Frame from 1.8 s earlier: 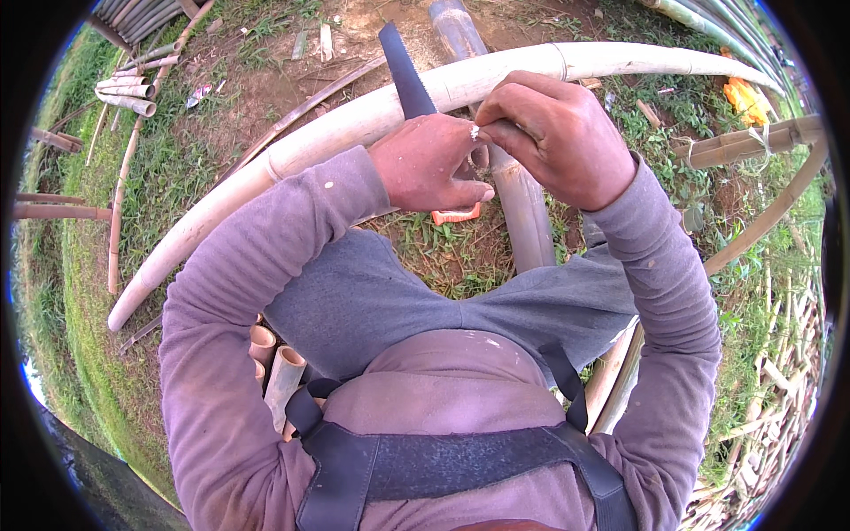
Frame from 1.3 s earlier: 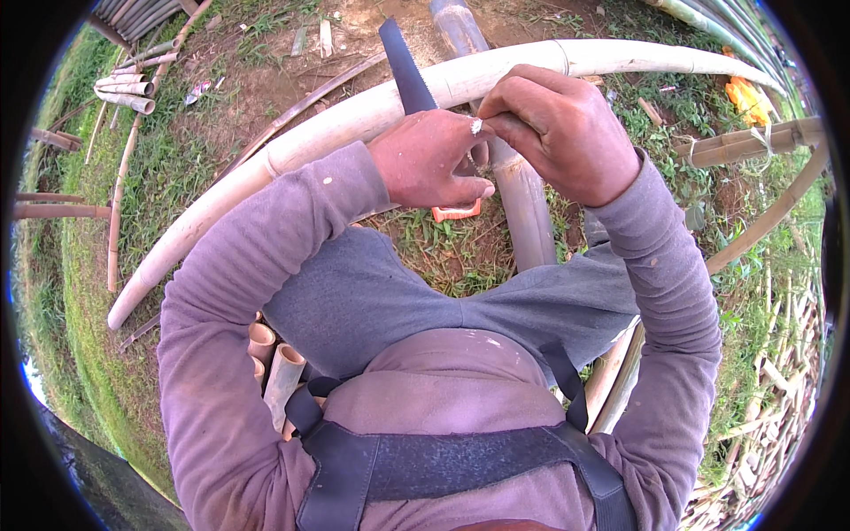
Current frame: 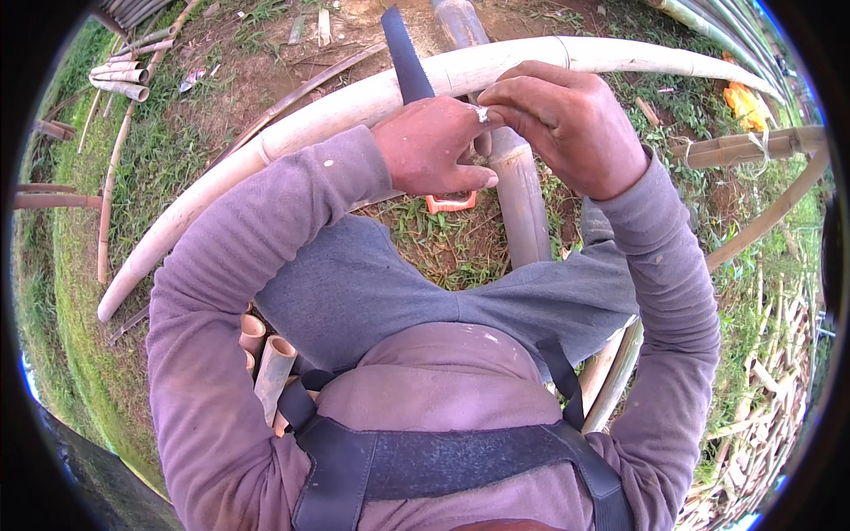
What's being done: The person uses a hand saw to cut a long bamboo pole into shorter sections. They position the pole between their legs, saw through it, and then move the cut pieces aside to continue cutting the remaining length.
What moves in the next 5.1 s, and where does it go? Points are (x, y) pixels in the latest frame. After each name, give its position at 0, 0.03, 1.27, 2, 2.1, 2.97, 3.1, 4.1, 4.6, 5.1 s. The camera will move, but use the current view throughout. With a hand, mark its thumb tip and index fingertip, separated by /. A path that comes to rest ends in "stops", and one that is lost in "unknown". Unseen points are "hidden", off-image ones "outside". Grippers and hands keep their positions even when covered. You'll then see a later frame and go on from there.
hand saw with orange handle: (417, 90) (417, 90) (417, 90) (417, 90) (417, 90) (417, 90) (336, 82) (380, 106) (301, 64) (360, 121)
long pale bamboo pole: (445, 74) (445, 74) (445, 74) (445, 74) (445, 74) (344, 104) (356, 99) (387, 91) (366, 92) (367, 93)
left hand: (484, 179)/(473, 151) (484, 178)/(474, 149) (486, 159)/(475, 132) (474, 160)/(476, 117) (475, 159)/(479, 113) (315, 150)/(306, 111) (329, 142)/(319, 95) (345, 129)/(332, 81) (370, 132)/(370, 105) (376, 149)/(383, 124)
right hand: (494, 121)/(496, 100) (496, 119)/(492, 96) (519, 135)/(480, 84) (520, 137)/(481, 86) (514, 134)/(483, 83) (460, 218)/(460, 193) (462, 211)/(456, 191) (478, 223)/(491, 211) (449, 229)/(445, 214) (379, 146)/(389, 136)

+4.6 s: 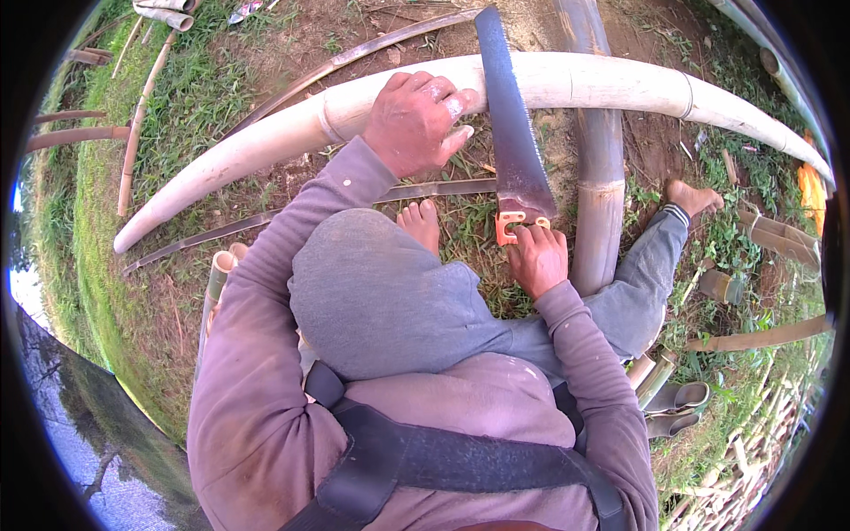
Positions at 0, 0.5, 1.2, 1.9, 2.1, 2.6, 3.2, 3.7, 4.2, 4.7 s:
hand saw with orange handle: (515, 146) (483, 152) (477, 167) (478, 166) (493, 160) (492, 170) (492, 161) (484, 167) (525, 168) (730, 249)
long pale bamboo pole: (471, 82) (471, 83) (471, 83) (471, 83) (471, 83) (471, 83) (471, 83) (471, 83) (495, 81) (511, 64)
left hand: (464, 132)/(472, 100) (467, 154)/(483, 127) (469, 162)/(480, 131) (463, 156)/(475, 128) (432, 116)/(443, 85) (470, 159)/(486, 137) (477, 162)/(488, 137) (466, 157)/(475, 129) (388, 135)/(375, 70) (387, 112)/(390, 50)
right hand: (517, 249)/(517, 232) (480, 163)/(498, 157) (510, 167)/(489, 119) (504, 182)/(508, 160) (505, 251)/(511, 239) (510, 178)/(498, 136) (491, 194)/(468, 148) (496, 187)/(492, 147) (502, 253)/(502, 246) (567, 261)/(593, 243)

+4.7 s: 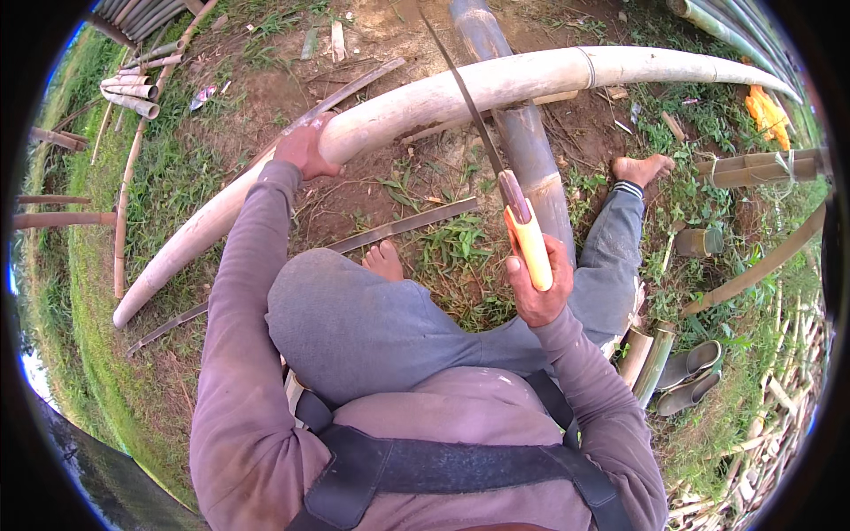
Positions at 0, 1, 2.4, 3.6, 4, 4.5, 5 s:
hand saw with orange handle: (491, 153) (512, 176) (497, 139) (468, 73) (470, 73) (515, 157) (509, 153)
left hand: (335, 170)/(328, 115) (342, 174)/(331, 121) (338, 173)/(329, 118) (395, 140)/(391, 85) (395, 141)/(392, 85) (401, 148)/(394, 91) (396, 149)/(388, 94)
right hand: (508, 259)/(528, 235) (542, 269)/(562, 238) (525, 216)/(541, 192) (492, 117)/(506, 115) (495, 107)/(510, 112) (557, 249)/(563, 246) (549, 243)/(557, 243)

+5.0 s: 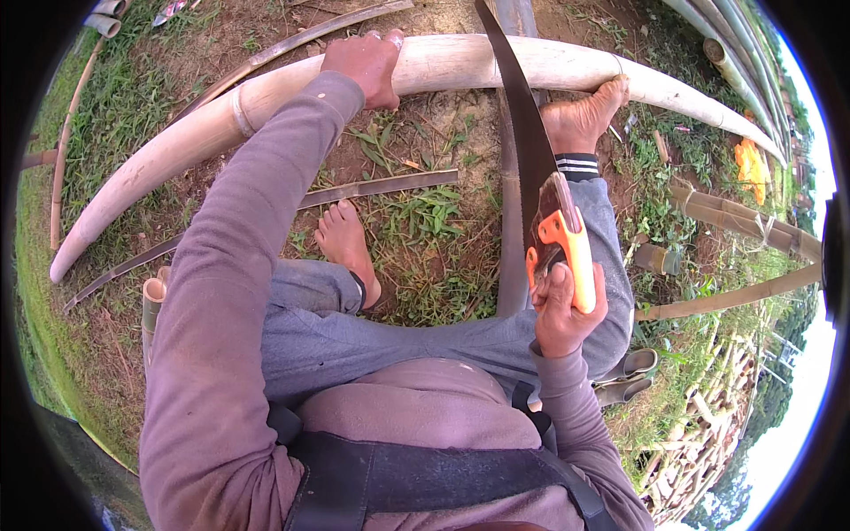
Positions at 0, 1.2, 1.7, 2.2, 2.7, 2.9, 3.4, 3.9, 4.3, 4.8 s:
hand saw with orange handle: (531, 146) (504, 31) (512, 45) (510, 88) (508, 47) (531, 172) (526, 168) (531, 147) (509, 87) (497, 53)
long pale bamboo pole: (441, 62) (451, 59) (459, 61) (445, 60) (449, 58) (448, 56) (446, 60) (449, 58) stops
right hand: (553, 256)/(557, 255) (527, 91)/(534, 103) (531, 96)/(535, 106) (529, 156)/(532, 163) (545, 97)/(558, 85) (552, 282)/(567, 249) (545, 264)/(560, 234) (549, 258)/(567, 231) (537, 175)/(554, 153) (527, 109)/(557, 91)

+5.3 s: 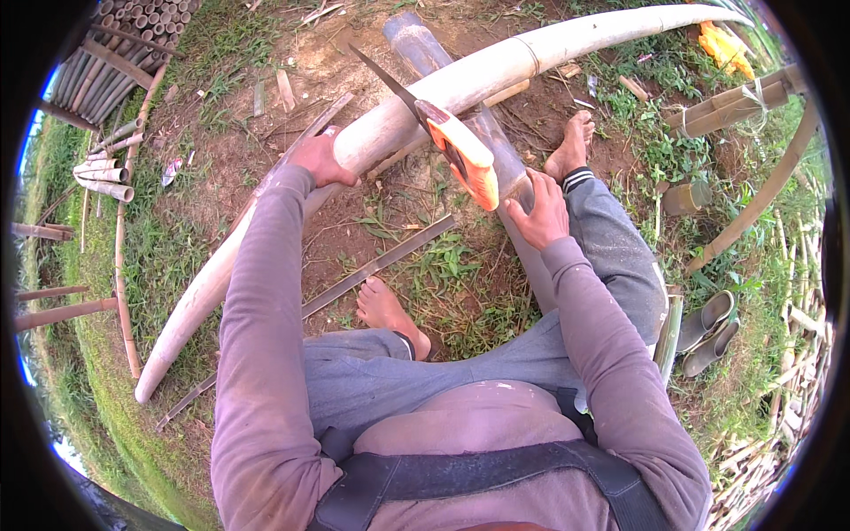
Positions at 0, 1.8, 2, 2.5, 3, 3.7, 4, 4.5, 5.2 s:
hand saw with orange handle: (425, 117) (434, 106) (435, 112) (415, 87) (414, 95) (475, 172) (411, 85) (420, 96) (413, 95)
dark grey bamboo log: (509, 179) (494, 245) stops
right hand: (507, 205)/(529, 168) (462, 149)/(472, 141) (467, 161)/(483, 150) (437, 132)/(451, 130) (450, 144)/(462, 141) (516, 242)/(525, 236) (441, 138)/(454, 134) (448, 143)/(460, 139) (440, 140)/(452, 136)

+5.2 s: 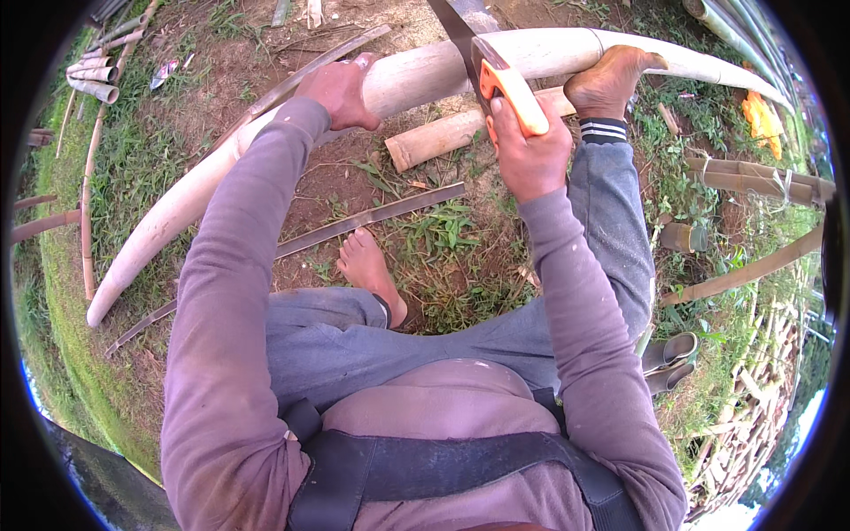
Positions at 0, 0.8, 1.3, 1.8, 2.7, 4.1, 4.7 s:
hand saw with orange handle: (471, 50) (476, 67) (472, 42) (474, 53) (506, 122) (528, 186) (495, 106)
left hand: (371, 122)/(367, 62) (380, 134)/(373, 66) (404, 116)/(388, 60) (402, 118)/(392, 61) (406, 112)/(401, 68) (404, 110)/(404, 65) (407, 109)/(406, 60)
right hand: (500, 110)/(510, 110) (505, 125)/(514, 123) (498, 69)/(501, 63) (500, 95)/(515, 75) (528, 180)/(545, 155) (545, 277)/(558, 271) (524, 175)/(537, 179)

